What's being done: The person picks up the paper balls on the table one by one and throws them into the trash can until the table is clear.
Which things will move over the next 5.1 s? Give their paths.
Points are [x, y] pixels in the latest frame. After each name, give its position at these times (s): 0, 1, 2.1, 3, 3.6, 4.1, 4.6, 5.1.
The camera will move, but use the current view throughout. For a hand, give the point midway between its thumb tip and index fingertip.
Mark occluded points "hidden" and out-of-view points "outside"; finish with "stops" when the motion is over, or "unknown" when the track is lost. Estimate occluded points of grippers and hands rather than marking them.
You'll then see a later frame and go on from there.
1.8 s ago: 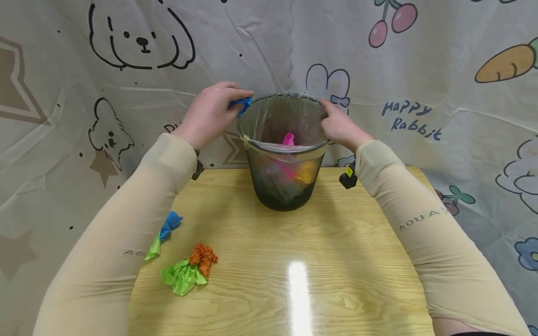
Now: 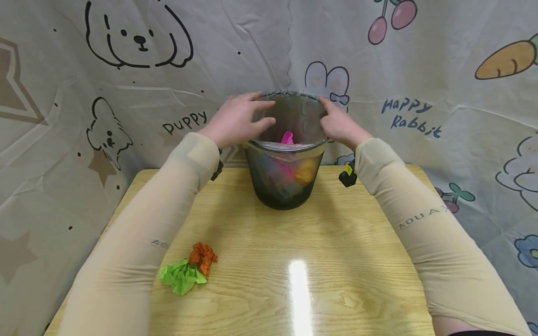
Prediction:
blue crumpled paper ball: [167, 223] [167, 223] [167, 223] [167, 223] [173, 221] [178, 221] [182, 216] [183, 203]
left hand: [269, 114] [217, 112] [175, 174] [174, 211] [182, 217] [180, 219] [186, 214] [189, 200]

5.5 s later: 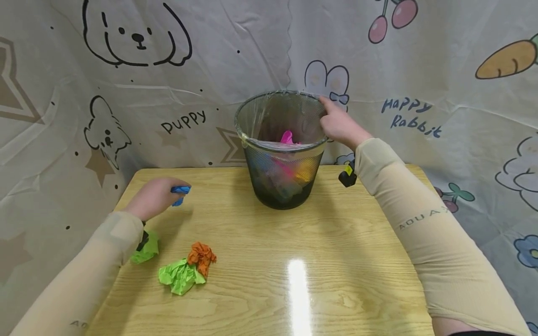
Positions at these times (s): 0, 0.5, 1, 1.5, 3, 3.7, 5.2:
blue crumpled paper ball: [180, 192] [175, 164] [187, 138] [205, 114] [285, 123] [298, 168] [298, 168]
left hand: [185, 189] [181, 163] [190, 139] [208, 117] [290, 115] [277, 106] [207, 158]

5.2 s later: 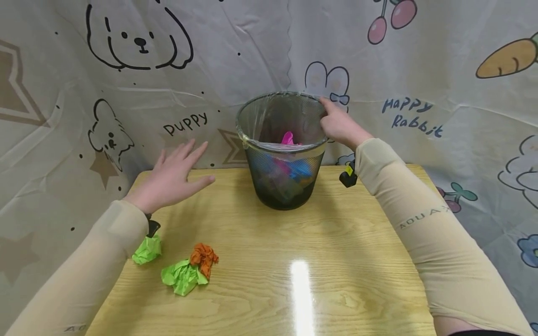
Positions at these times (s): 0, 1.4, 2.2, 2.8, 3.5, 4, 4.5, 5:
light green crumpled paper ball: [147, 249] [147, 249] [157, 241] [155, 228] [151, 178] [166, 141] [197, 115] [230, 103]
left hand: [208, 159] [164, 239] [164, 241] [163, 227] [161, 179] [176, 143] [205, 118] [236, 107]

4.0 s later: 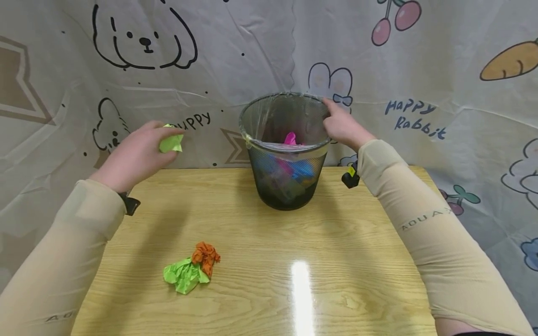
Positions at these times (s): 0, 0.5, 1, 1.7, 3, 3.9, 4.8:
light green crumpled paper ball: [171, 140] [201, 115] [234, 103] [268, 111] [278, 165] stops
left hand: [180, 142] [209, 118] [240, 108] [271, 114] [272, 108] unknown

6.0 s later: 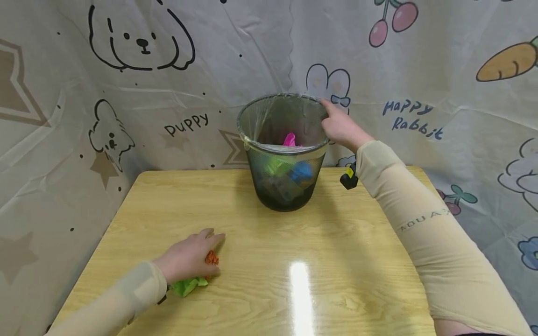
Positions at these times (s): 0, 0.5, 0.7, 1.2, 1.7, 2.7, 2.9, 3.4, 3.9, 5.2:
orange crumpled paper ball: [211, 259] [213, 260] [215, 257] [219, 246] [217, 238] [201, 192] [198, 181] [201, 152] [208, 122] [268, 110]
left hand: [220, 250] [217, 254] [217, 254] [220, 245] [219, 236] [205, 192] [204, 182] [205, 154] [212, 127] [268, 114]

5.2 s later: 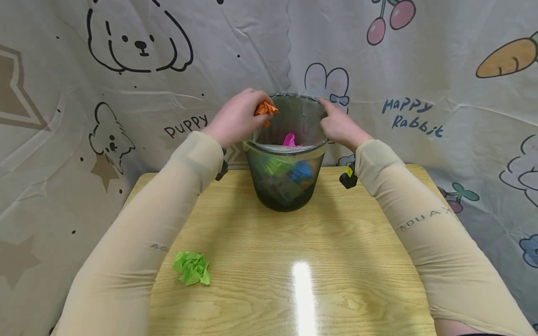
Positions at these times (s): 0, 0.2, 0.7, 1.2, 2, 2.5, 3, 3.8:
orange crumpled paper ball: [266, 110] [270, 112] [276, 119] [274, 138] hidden hidden hidden hidden
left hand: [266, 114] [270, 117] [274, 123] [276, 112] [255, 110] [225, 145] [213, 179] [204, 239]

